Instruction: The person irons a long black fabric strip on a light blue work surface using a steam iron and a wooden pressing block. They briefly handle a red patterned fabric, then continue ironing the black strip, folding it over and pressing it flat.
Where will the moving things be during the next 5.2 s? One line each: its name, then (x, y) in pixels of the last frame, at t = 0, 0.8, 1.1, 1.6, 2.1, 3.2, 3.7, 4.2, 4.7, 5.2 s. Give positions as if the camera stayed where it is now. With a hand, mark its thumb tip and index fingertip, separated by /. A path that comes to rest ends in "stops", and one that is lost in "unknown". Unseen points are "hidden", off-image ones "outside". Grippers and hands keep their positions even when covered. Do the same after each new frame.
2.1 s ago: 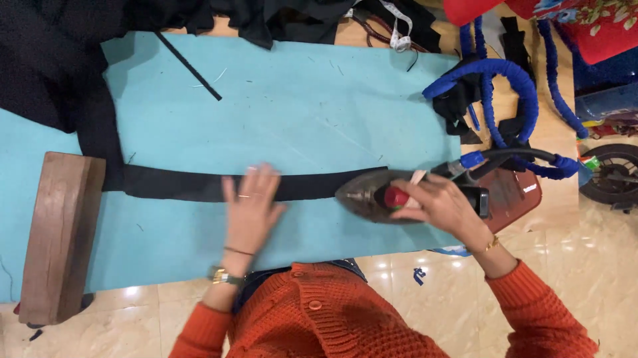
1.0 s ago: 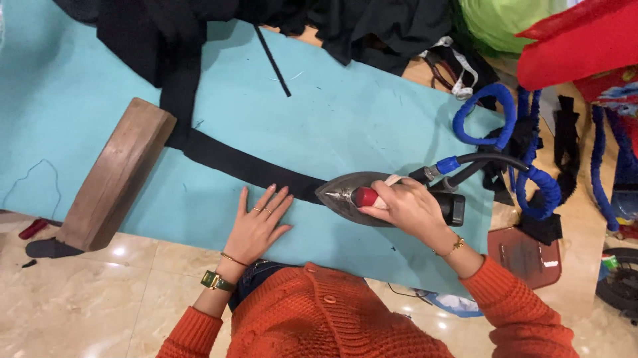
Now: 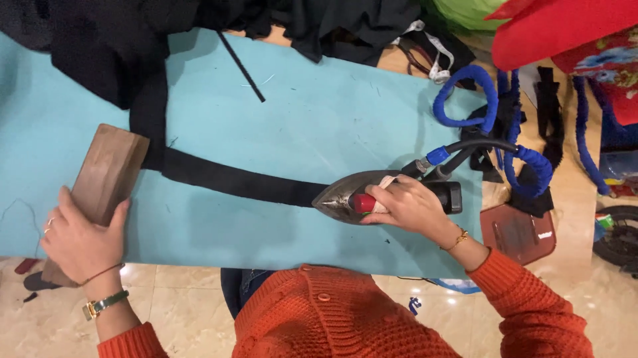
steam iron with red handle: (382, 198) (394, 199) (338, 191) (328, 191) (380, 180) (450, 141) stops
wooden pressing block: (97, 202) (95, 205) (95, 205) (94, 205) (95, 205) (271, 194) (374, 191) (344, 162) (300, 126) (300, 126)
long black fabric strip: (284, 191) (284, 191) (284, 191) (284, 191) (284, 191) (284, 191) (284, 191) (284, 191) (287, 188) (278, 212)
left hand: (128, 200)/(62, 191) (125, 200)/(63, 192) (124, 200)/(62, 194) (125, 199)/(61, 192) (126, 200)/(63, 192) (284, 216)/(269, 174) (377, 211)/(384, 175) (344, 186)/(357, 148) (348, 189)/(348, 144) (350, 193)/(364, 188)
right hand: (361, 222)/(374, 191) (372, 215)/(388, 186) (307, 200)/(333, 182) (298, 210)/(325, 187) (365, 208)/(375, 186) (443, 132)/(453, 122) (439, 132)/(449, 114) (452, 171)/(463, 159) (391, 200)/(401, 195) (393, 178)/(366, 154)

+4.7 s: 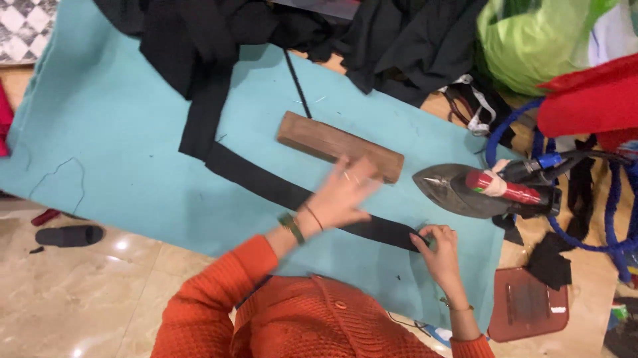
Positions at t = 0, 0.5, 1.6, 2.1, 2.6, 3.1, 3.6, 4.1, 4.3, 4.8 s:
steam iron with red handle: (482, 191) (482, 191) (482, 191) (482, 191) (482, 191) (465, 212) (384, 229) (314, 212) (301, 211) (257, 182)
long black fabric strip: (314, 204) (321, 220) (301, 206) (297, 205) stops
black fabric strip with white interfacing: (213, 82) (213, 82) (213, 82) (213, 82) (213, 82) (213, 82) (213, 82) (215, 87) (206, 83) (207, 95)
left hand: (373, 218)/(383, 175) (382, 223)/(395, 221) (226, 175)/(206, 161) (269, 196)/(240, 169) (277, 199)/(251, 173) (275, 206)/(261, 178) (227, 185)/(217, 158) (202, 131)/(190, 131) (154, 100)/(148, 103) (172, 176)/(153, 166)
right hand: (410, 238)/(420, 235) (426, 218)/(401, 189) (393, 227)/(394, 215) (369, 257)/(374, 229) (470, 202)/(506, 178) (455, 223)/(470, 201) (361, 243)/(382, 223) (280, 216)/(309, 196) (265, 212)/(291, 185) (215, 178)/(244, 160)

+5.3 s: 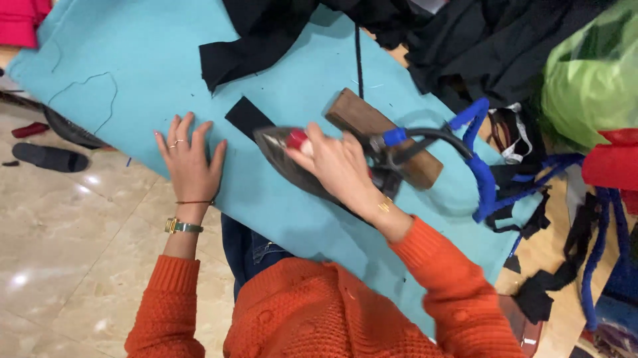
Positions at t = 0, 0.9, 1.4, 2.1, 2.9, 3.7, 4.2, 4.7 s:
steam iron with red handle: (321, 165) (439, 233) (440, 232) (449, 230) (424, 218) (440, 221) (470, 217) (478, 196)
wooden pressing block: (384, 138) (386, 139) (296, 157) (295, 156) (295, 156) (296, 155) (295, 154) (388, 207)
left hand: (225, 142)/(210, 124) (382, 166)/(405, 125) (299, 188)/(315, 146) (298, 186)/(310, 144) (298, 184)/(310, 143) (298, 184)/(310, 142) (293, 180)/(309, 142) (382, 232)/(398, 197)
right hand: (288, 154)/(312, 140) (420, 246)/(441, 228) (423, 243)/(443, 227) (428, 245)/(446, 227) (399, 217)/(422, 206) (421, 228)/(443, 210) (451, 223)/(473, 205) (464, 186)/(490, 180)

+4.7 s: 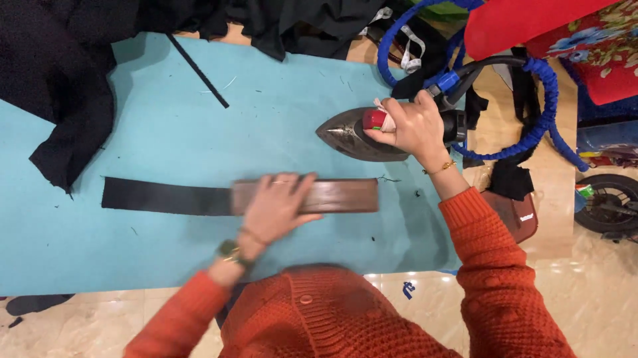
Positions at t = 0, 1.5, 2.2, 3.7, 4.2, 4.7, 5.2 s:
wooden pressing block: (305, 197) outside outside stops
long black fabric strip: (224, 201) (224, 201) (236, 205) (6, 210) stops
black fabric strip with white interfacing: (88, 119) (88, 119) (88, 119) (223, 183) (272, 195) (227, 198) (212, 193)
left hand: (319, 218)/(314, 177) outside (174, 209)/(159, 213) (134, 214)/(165, 195) (147, 193)/(147, 206) (127, 195)/(67, 195) (254, 206)/(246, 181)
right hand: (365, 132)/(388, 110) (265, 202)/(263, 189) (298, 205)/(305, 203) (230, 192)/(235, 183) (356, 205)/(356, 196) (350, 190)/(349, 177) (319, 204)/(315, 186)

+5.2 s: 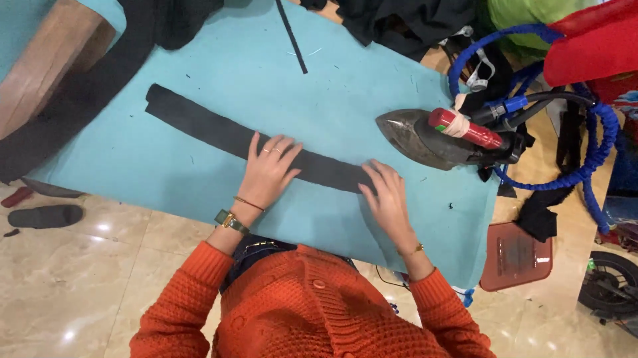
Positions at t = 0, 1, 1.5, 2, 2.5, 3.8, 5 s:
black fabric strip with white interfacing: (261, 149) (291, 166) (299, 194) (270, 174) (272, 169) (261, 156) (262, 154)
left hand: (299, 171)/(301, 144) (335, 219)/(340, 190) (254, 189)/(259, 155) (162, 136)/(170, 118) (159, 112)/(148, 104) (156, 116)/(157, 109) (291, 201)/(292, 164)
right hand: (360, 186)/(362, 166) (373, 186)/(367, 186) (361, 206)/(350, 204) (352, 193)/(360, 193) (355, 195)/(363, 190) (369, 186)/(372, 181) (340, 197)/(333, 182)

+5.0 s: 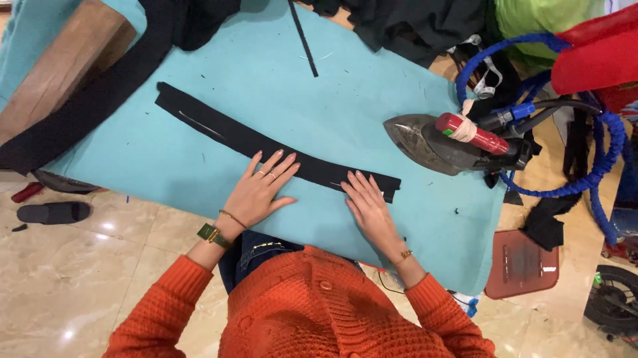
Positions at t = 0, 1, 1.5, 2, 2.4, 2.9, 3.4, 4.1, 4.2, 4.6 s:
steam iron with red handle: (457, 143) (457, 143) (457, 143) (451, 142) (445, 155) (424, 192) (410, 189) (385, 183) stops
black fabric strip with white interfacing: (271, 154) (274, 156) (275, 157) (274, 157) (274, 157) (274, 157) (277, 163) (279, 162) stops
left hand: (298, 201)/(301, 164) (355, 216)/(354, 179) (371, 224)/(371, 190) (373, 221)/(378, 195) (372, 220)/(376, 196) (357, 202)/(362, 191) (318, 164)/(302, 163) (306, 161)/(286, 162) (298, 150)/(275, 161) (288, 158)/(277, 158)
right hand: (347, 199)/(340, 183) (373, 208)/(385, 182) (379, 219)/(382, 192) (442, 145)/(464, 114) (440, 157)/(445, 125) (413, 193)/(425, 176) (395, 196)/(407, 173) (364, 188)/(381, 170) stops

